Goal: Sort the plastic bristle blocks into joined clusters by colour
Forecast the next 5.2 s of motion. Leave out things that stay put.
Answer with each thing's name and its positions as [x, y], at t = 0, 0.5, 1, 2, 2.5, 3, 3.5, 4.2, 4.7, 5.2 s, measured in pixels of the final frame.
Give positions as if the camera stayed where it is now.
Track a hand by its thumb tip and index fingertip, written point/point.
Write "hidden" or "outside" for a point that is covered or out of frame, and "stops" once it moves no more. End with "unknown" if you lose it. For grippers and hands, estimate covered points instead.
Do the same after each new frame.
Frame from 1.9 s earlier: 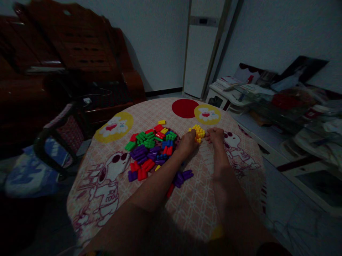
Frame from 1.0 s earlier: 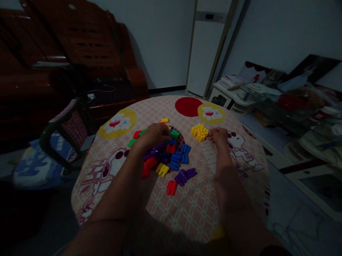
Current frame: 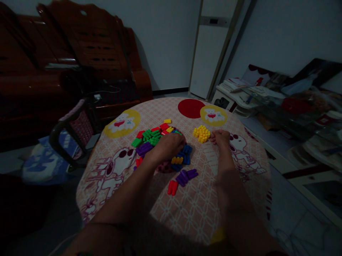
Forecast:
yellow bristle block: [177, 161] [181, 155] [196, 136] hidden hidden hidden hidden hidden hidden hidden
yellow bristle block: [168, 121] [168, 121] [168, 121] [170, 121] [195, 127] hidden hidden hidden hidden hidden
yellow bristle block: [170, 129] [170, 129] [170, 129] [170, 129] [170, 129] [170, 129] [171, 128] [172, 126] [192, 132] hidden
left hand: [179, 145]/[182, 147] [175, 153]/[178, 153] [192, 137]/[196, 134] [170, 122]/[171, 122] [190, 128]/[195, 124] [191, 130]/[199, 122] [182, 122]/[189, 119] [171, 128]/[171, 124] [191, 137]/[193, 132] [188, 135]/[191, 125]

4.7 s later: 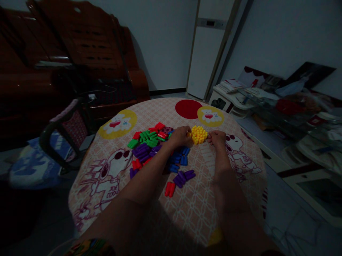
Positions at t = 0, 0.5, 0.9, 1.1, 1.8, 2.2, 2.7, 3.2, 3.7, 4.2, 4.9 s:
blue bristle block: hidden hidden [170, 144] [170, 144] [170, 144] [179, 141] [192, 134] [223, 132] stops
blue bristle block: [185, 151] [185, 151] [185, 151] [185, 151] [185, 151] [185, 151] [185, 151] [185, 151] [186, 150] [185, 141] [197, 125]
left hand: [188, 138]/[190, 133] [185, 136]/[188, 126] [144, 133]/[144, 127] [144, 134]/[145, 130] [159, 138]/[160, 137] [177, 142]/[177, 141] [184, 142]/[186, 135] [177, 142]/[180, 138] [183, 150]/[186, 146] [185, 138]/[182, 136] [181, 133]/[179, 135]
right hand: [208, 133]/[208, 135] [210, 133]/[209, 135] [210, 134]/[209, 136] [210, 133]/[209, 136] [212, 129]/[211, 131] [183, 135]/[183, 138] [195, 132]/[193, 127] [223, 134]/[222, 131] [222, 136]/[223, 132] [192, 138]/[186, 132] [201, 129]/[200, 130]

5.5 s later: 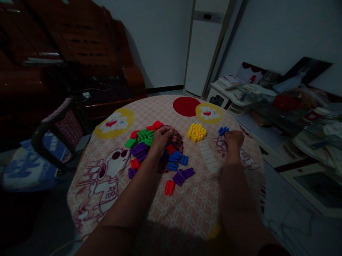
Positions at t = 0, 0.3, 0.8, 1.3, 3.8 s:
blue bristle block: [176, 156] [176, 156] [176, 156] [178, 154] [220, 134]
left hand: [175, 131]/[174, 131] [170, 129]/[169, 129] [153, 125]/[153, 123] [175, 160]/[180, 153] [163, 134]/[164, 133]
right hand: [228, 135]/[227, 135] [226, 136]/[227, 131] [221, 133]/[224, 129] [222, 133]/[226, 129] [220, 130]/[222, 131]

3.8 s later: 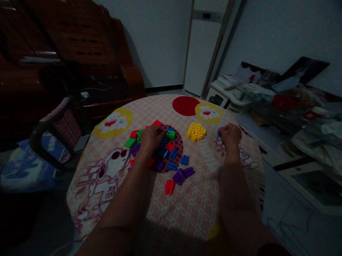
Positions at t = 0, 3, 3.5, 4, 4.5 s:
blue bristle block: [171, 129] [171, 129] [173, 132] [173, 129] [181, 125]
left hand: [163, 134]/[163, 133] [168, 132]/[171, 126] [171, 136]/[174, 138] [172, 137]/[175, 136] [180, 133]/[183, 133]

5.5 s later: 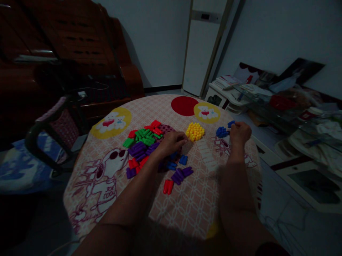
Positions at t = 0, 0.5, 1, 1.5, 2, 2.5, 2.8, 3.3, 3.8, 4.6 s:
blue bristle block: [231, 124] [228, 130] hidden hidden hidden hidden hidden hidden hidden hidden
blue bristle block: [173, 154] [173, 154] [176, 151] [182, 138] [197, 129] [216, 132] [216, 134] hidden hidden hidden
blue bristle block: [183, 160] [183, 160] [183, 160] [183, 160] [183, 160] [183, 160] [183, 160] [185, 163] [184, 141] [226, 133]
left hand: [185, 142]/[187, 143] [182, 141]/[184, 141] [172, 153]/[176, 153] [182, 138]/[181, 134] [182, 134]/[182, 130] [178, 135]/[179, 133] [181, 150]/[185, 148] [186, 160]/[187, 158] [184, 138]/[180, 137] [173, 133]/[172, 133]
right hand: [232, 126]/[231, 124] [230, 131]/[228, 131] [228, 123]/[225, 124] [186, 134]/[186, 138] [200, 128]/[200, 129] [218, 130]/[218, 130] [217, 131]/[218, 130] [204, 125]/[204, 127] [185, 143]/[185, 142] [230, 136]/[226, 135]

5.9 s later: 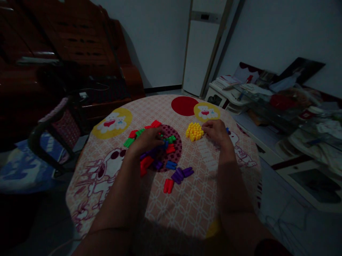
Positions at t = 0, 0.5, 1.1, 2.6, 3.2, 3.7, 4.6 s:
blue bristle block: [166, 144] [181, 140] [222, 135] hidden hidden hidden hidden
blue bristle block: [171, 165] [171, 165] [171, 165] [171, 165] [171, 165] [178, 170] [190, 152]
left hand: [163, 144]/[166, 137] [179, 137]/[180, 129] [178, 136]/[180, 133] [174, 164]/[178, 163] [172, 164]/[176, 163] [180, 166]/[183, 164] [188, 145]/[188, 142]
right hand: [201, 129]/[200, 130] [186, 138]/[185, 140] [225, 134]/[223, 135] [199, 132]/[196, 133] [195, 133]/[193, 136] [194, 134]/[192, 135] [192, 148]/[189, 145]

